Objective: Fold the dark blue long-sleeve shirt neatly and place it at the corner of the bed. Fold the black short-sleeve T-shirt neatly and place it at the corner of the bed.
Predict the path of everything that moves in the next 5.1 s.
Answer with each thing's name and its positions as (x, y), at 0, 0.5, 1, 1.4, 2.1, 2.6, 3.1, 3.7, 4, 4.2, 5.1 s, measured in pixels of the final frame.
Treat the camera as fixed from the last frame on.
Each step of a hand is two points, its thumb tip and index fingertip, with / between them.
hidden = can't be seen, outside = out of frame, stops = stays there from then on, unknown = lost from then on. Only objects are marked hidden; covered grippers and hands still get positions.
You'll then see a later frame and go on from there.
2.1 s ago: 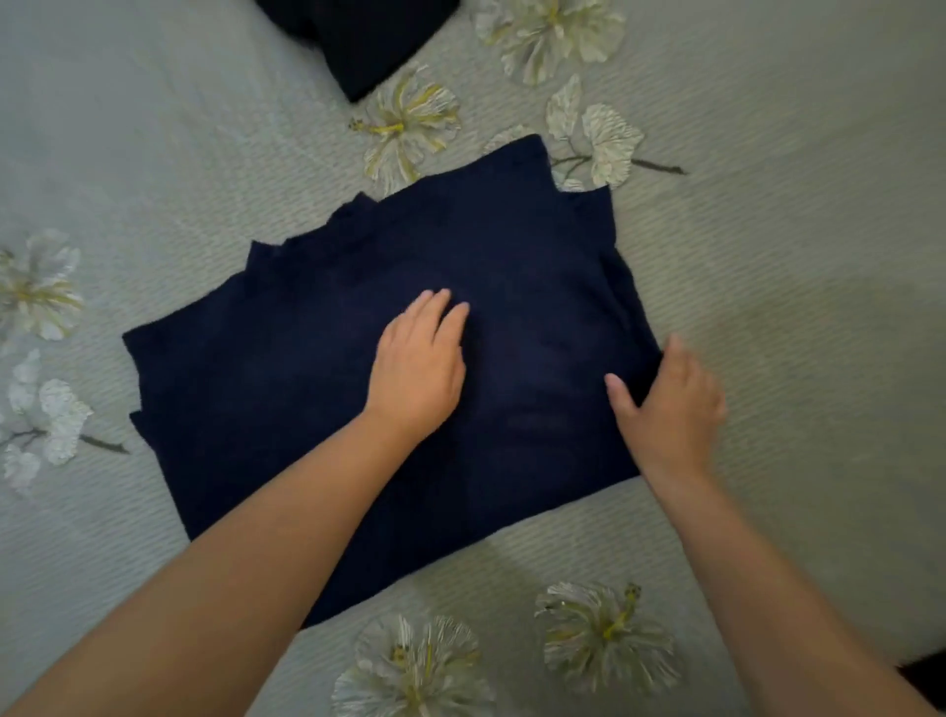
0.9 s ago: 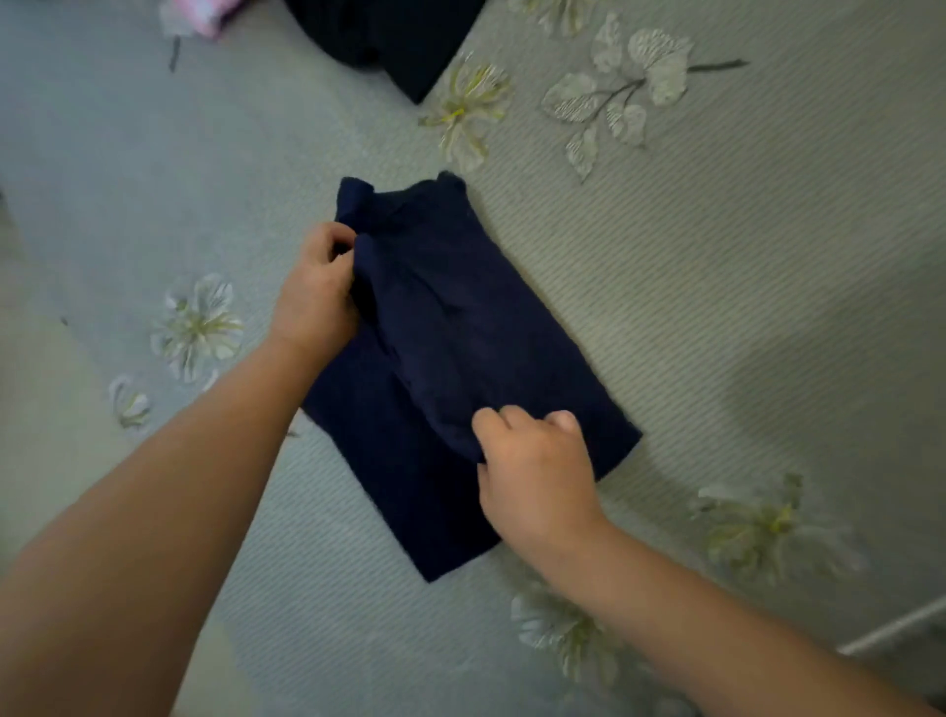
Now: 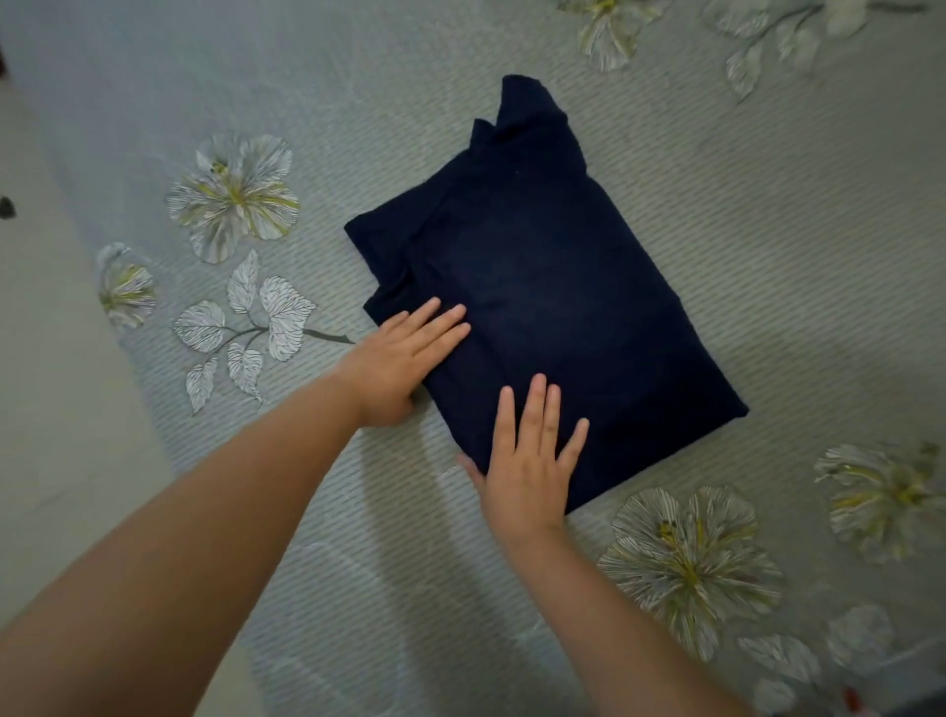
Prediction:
dark blue long-sleeve shirt: (540, 303) (582, 304) (790, 277) outside outside outside outside stops
left hand: (420, 381)/(461, 316) (495, 336)/(526, 287) (890, 219)/(921, 142) unknown
right hand: (459, 501)/(512, 419) (657, 483)/(633, 411) outside unknown

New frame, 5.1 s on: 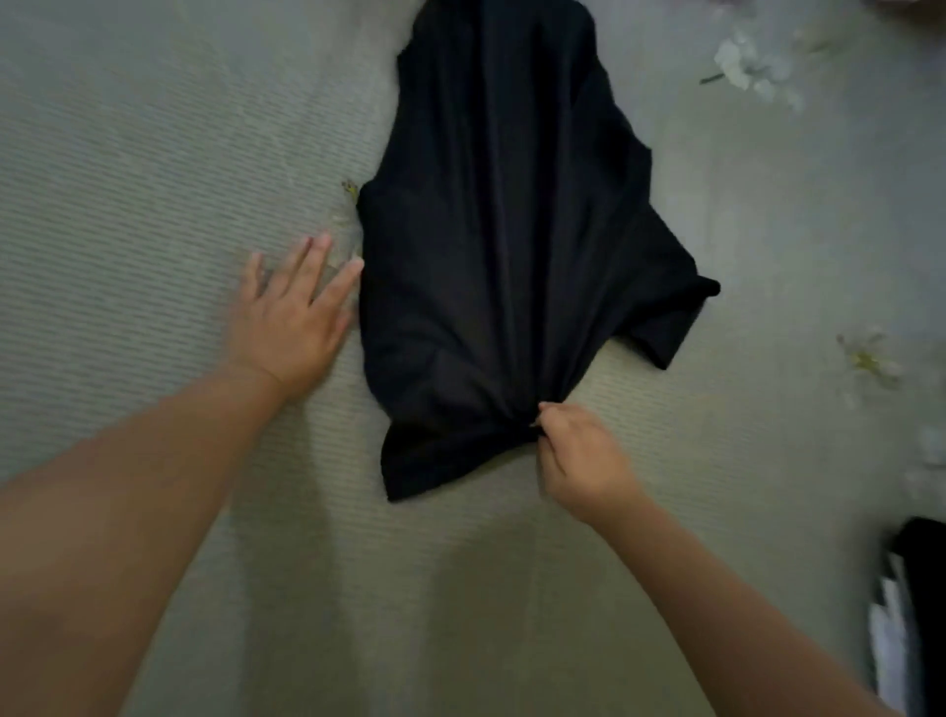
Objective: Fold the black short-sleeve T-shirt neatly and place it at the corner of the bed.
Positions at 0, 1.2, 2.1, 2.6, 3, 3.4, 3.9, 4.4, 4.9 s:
black short-sleeve T-shirt: (503, 237) (585, 617) outside hidden hidden hidden hidden (325, 661) (357, 467)
left hand: (349, 312)/(347, 266) (376, 686)/(373, 675) unknown
right hand: (546, 449)/(539, 440) outside unknown

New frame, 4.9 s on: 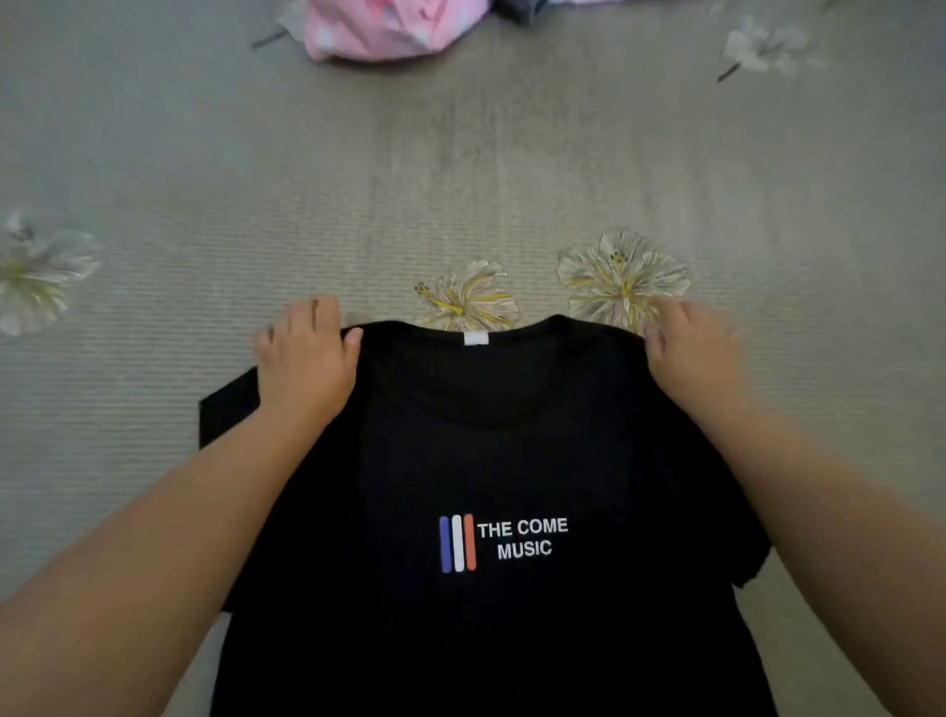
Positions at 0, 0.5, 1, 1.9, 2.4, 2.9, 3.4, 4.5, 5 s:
black short-sleeve T-shirt: (495, 554) (493, 575) (507, 565) (524, 571) (536, 562) (521, 577) (506, 608) (427, 620) (448, 614)
left hand: (346, 333)/(318, 311) (526, 467)/(513, 421) (559, 429)/(533, 382) (561, 427)/(532, 380) (570, 432)/(530, 386) (561, 431)/(532, 381) (565, 429)/(538, 371) (151, 512)/(188, 500) (219, 442)/(183, 420)
right hand: (651, 321)/(662, 295) (737, 414)/(734, 421) (816, 376)/(854, 367) (834, 472)/(867, 481) (716, 445)/(732, 436) (652, 499)/(672, 464) (645, 504)/(670, 450) (365, 485)/(388, 425) (364, 485)/(388, 428)

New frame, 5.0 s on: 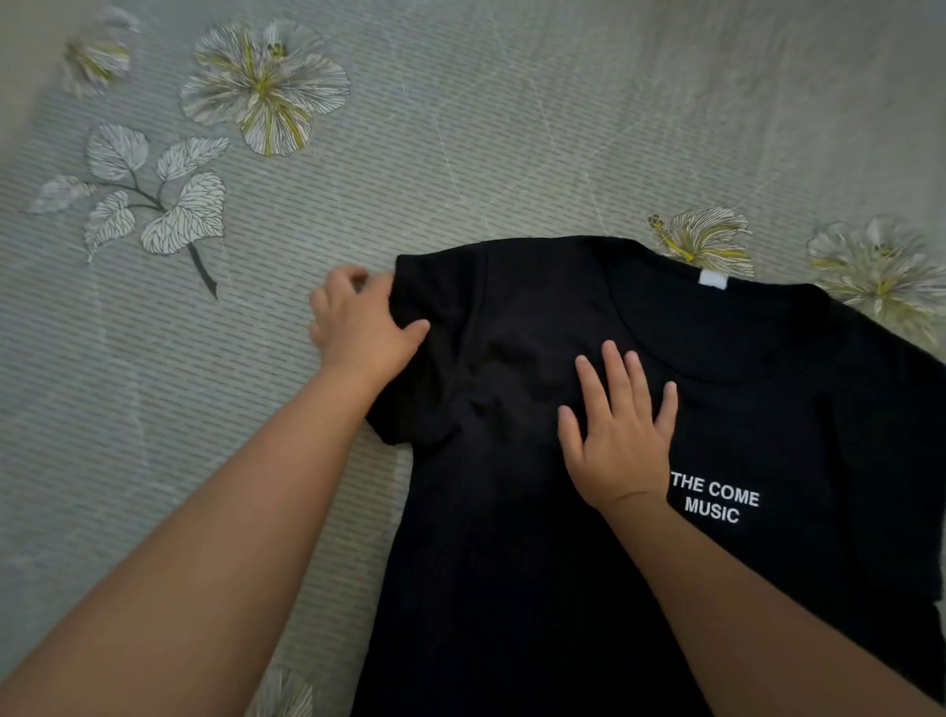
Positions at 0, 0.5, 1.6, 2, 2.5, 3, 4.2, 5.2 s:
black short-sleeve T-shirt: (621, 554) (618, 540) (634, 553) (624, 542) (606, 549) (630, 594) (658, 712) outside
left hand: (423, 317)/(389, 285) (399, 326)/(419, 304) (434, 435)/(423, 411) (420, 463)/(424, 449) (408, 453)/(412, 445) (413, 469)/(413, 447) outside outside
right hand: (563, 405)/(581, 357) (564, 406)/(584, 371) (574, 402)/(583, 368) (600, 350)/(605, 337) (482, 224)/(478, 206) (596, 430)/(597, 397) outside outside

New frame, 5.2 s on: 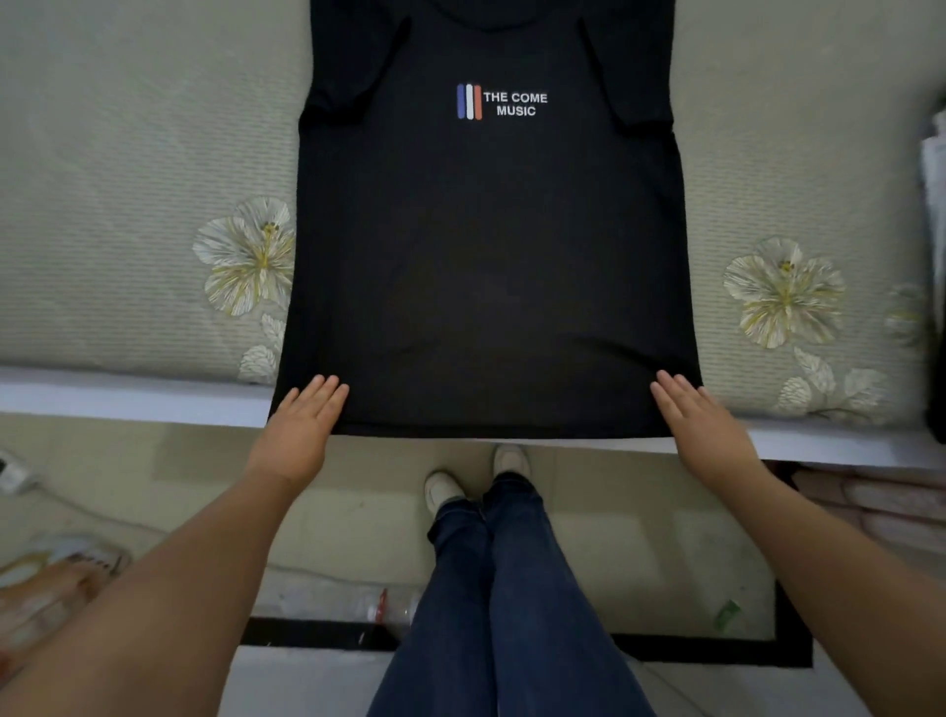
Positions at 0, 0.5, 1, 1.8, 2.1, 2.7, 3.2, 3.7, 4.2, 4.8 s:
black short-sleeve T-shirt: (491, 207) (497, 142) (500, 73) (496, 88) (486, 78) (489, 84) (503, 73) (538, 88) (542, 77) (501, 29)
left hand: (303, 423)/(341, 368) (272, 260)/(303, 187) outside outside (386, 62)/(366, 57) (384, 153)/(350, 122) (563, 54)/(588, 23) outside (651, 9)/(689, 25) outside
right hand: (692, 419)/(654, 367) (750, 269)/(732, 195) (722, 13)/outside outside (602, 63)/(622, 37) (632, 142)/(663, 122) (655, 145)/(672, 156) (654, 144)/(657, 159) (657, 134)/(660, 154) (528, 105)/(552, 72)

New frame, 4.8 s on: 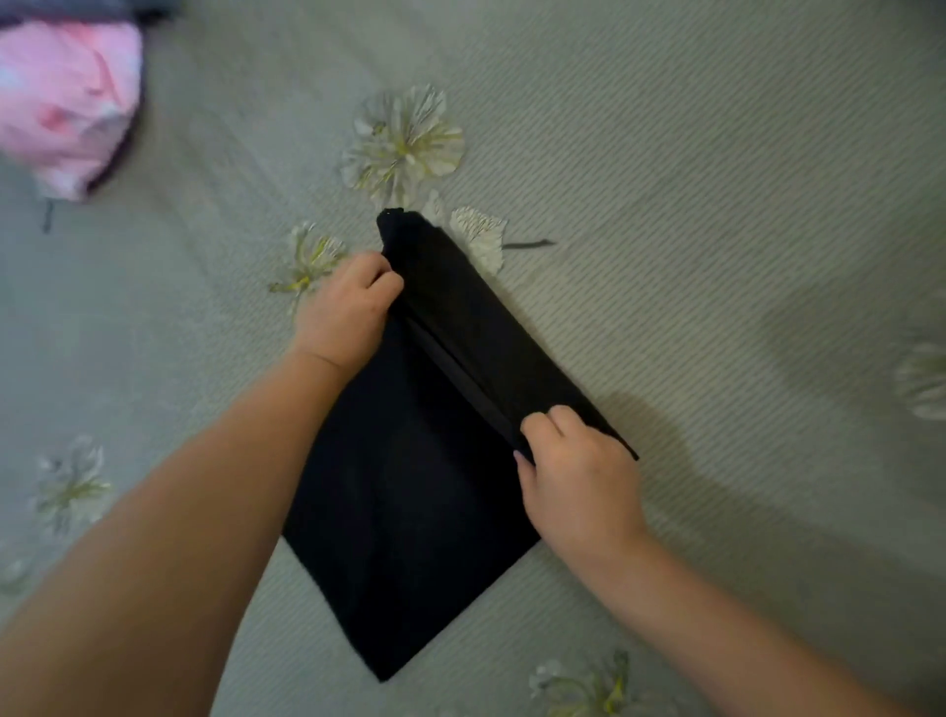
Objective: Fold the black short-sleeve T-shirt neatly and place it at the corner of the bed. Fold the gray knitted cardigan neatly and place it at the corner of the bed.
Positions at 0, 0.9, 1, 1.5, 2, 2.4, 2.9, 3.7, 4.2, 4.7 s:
black short-sleeve T-shirt: (436, 436) (404, 448) (404, 450) (459, 460) (884, 286) outside outside outside outside hidden
left hand: (376, 294)/(389, 297) (292, 514)/(314, 471) (290, 494)/(309, 449) (296, 550)/(326, 502) (796, 190)/(881, 65) unknown
right hand: (530, 486)/(534, 471) (368, 688)/(395, 607) (405, 672)/(399, 598) (598, 596)/(540, 512) outside unknown

